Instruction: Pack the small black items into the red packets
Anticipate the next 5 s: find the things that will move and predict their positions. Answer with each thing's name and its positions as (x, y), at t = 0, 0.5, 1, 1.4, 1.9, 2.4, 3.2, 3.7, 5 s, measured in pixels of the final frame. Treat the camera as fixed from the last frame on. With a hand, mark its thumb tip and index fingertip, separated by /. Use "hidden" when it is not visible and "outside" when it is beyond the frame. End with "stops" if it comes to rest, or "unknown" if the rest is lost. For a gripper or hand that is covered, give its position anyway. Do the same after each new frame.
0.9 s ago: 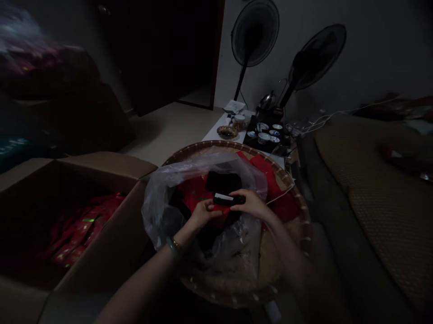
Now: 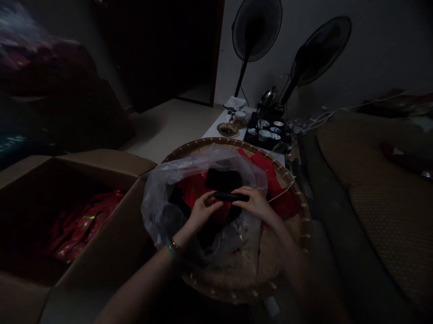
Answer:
red foil packet: (221, 211) (219, 212) (215, 213) (211, 222) (207, 231) (36, 260) hidden hidden hidden
red foil packet: hidden hidden hidden hidden hidden hidden (206, 209) (203, 217) (207, 220)
left hand: (224, 204)/(220, 194) (222, 199)/(220, 193) (219, 204)/(215, 195) (216, 203)/(216, 205) (212, 213)/(216, 218) (115, 206)/(124, 196) (200, 218)/(195, 215) (202, 223)/(197, 216) (201, 224)/(200, 216)
right hand: (233, 202)/(231, 194) (232, 203)/(229, 195) (236, 196)/(236, 184) (218, 205)/(219, 209) (220, 216)/(220, 208) (206, 204)/(209, 186) (219, 208)/(220, 196) (213, 214)/(212, 199) (217, 215)/(214, 217)

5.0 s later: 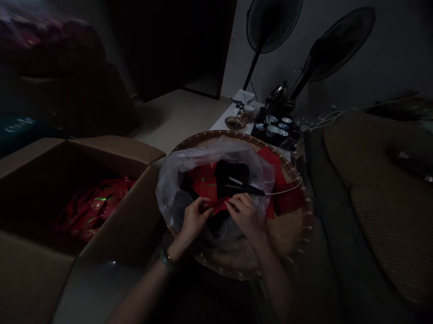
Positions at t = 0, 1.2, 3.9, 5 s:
right hand: (229, 202)/(226, 204) (225, 209)/(218, 206) (222, 213)/(218, 205) (220, 207)/(212, 194)

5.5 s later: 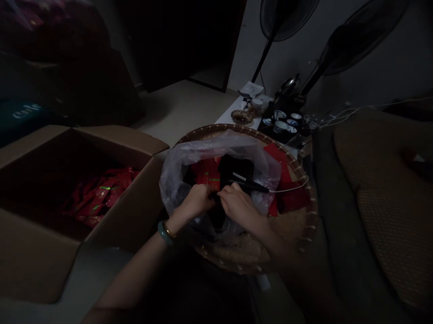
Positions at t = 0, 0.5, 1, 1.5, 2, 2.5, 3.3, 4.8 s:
red foil packet: (214, 199) (213, 202) (213, 201) (213, 198) (214, 199) (213, 200) (215, 201) (224, 197)
right hand: (222, 198)/(218, 200) (221, 203)/(217, 202) (224, 210)/(218, 202) (231, 197)/(229, 195) (221, 194)/(218, 194) (220, 205)/(215, 198) (221, 205)/(219, 205) (226, 196)/(231, 196)

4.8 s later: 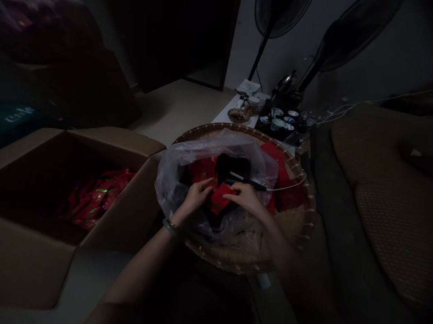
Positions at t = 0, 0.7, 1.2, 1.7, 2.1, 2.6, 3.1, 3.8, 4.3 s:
red foil packet: (221, 197) (224, 207) (225, 204) (223, 198) (224, 192) (231, 196) (232, 196) (231, 195) (229, 193)
left hand: (215, 188)/(216, 181) (228, 190)/(225, 192) (234, 209)/(232, 205) (233, 201)/(230, 197) (234, 195)/(231, 191) (240, 191)/(238, 187) (234, 180)/(232, 178) (236, 192)/(233, 185) (232, 190)/(227, 181)
right hand: (223, 196)/(227, 196) (230, 191)/(231, 192) (225, 191)/(225, 187) (240, 187)/(240, 174) (246, 185)/(243, 172) (242, 188)/(239, 180) (240, 189)/(237, 181) (241, 189)/(237, 181) (244, 181)/(243, 172)

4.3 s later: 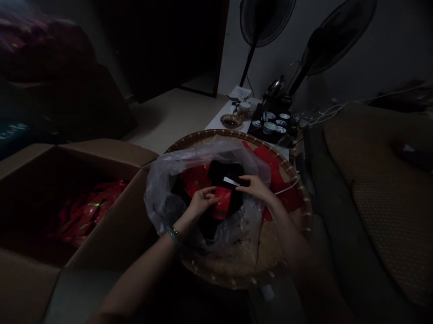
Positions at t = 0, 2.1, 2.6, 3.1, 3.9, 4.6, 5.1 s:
black corded heat sealer: (239, 183) (234, 203) stops
red foil packet: hidden hidden hidden hidden (201, 195) (203, 205) (209, 206)
right hand: (237, 188)/(236, 179) (204, 188)/(204, 174) unknown

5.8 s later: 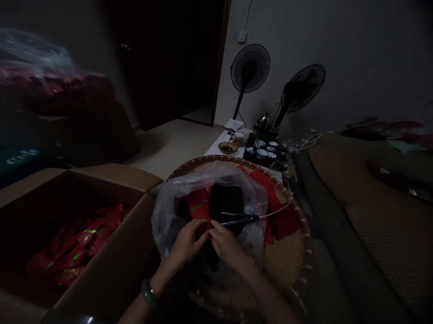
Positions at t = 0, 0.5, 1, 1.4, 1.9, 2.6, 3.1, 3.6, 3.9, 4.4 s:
red foil packet: (207, 229) (201, 222) (202, 225) (204, 224) (200, 225) (203, 220) stops
left hand: (207, 232)/(210, 221) (199, 226)/(203, 217) (196, 220)/(205, 219) (198, 222)/(209, 222) (197, 227)/(203, 230) (201, 222)/(206, 219) (196, 223)/(202, 218) (196, 223)/(202, 208) (199, 225)/(204, 210) (201, 226)/(205, 211)
right hand: (214, 238)/(205, 235) (207, 237)/(201, 240) (223, 205)/(216, 199) (223, 201)/(216, 188) (223, 200)/(217, 193) (212, 205)/(216, 200) (208, 220)/(204, 210) (210, 227)/(204, 223) (210, 227)/(205, 221) (211, 228)/(203, 226)

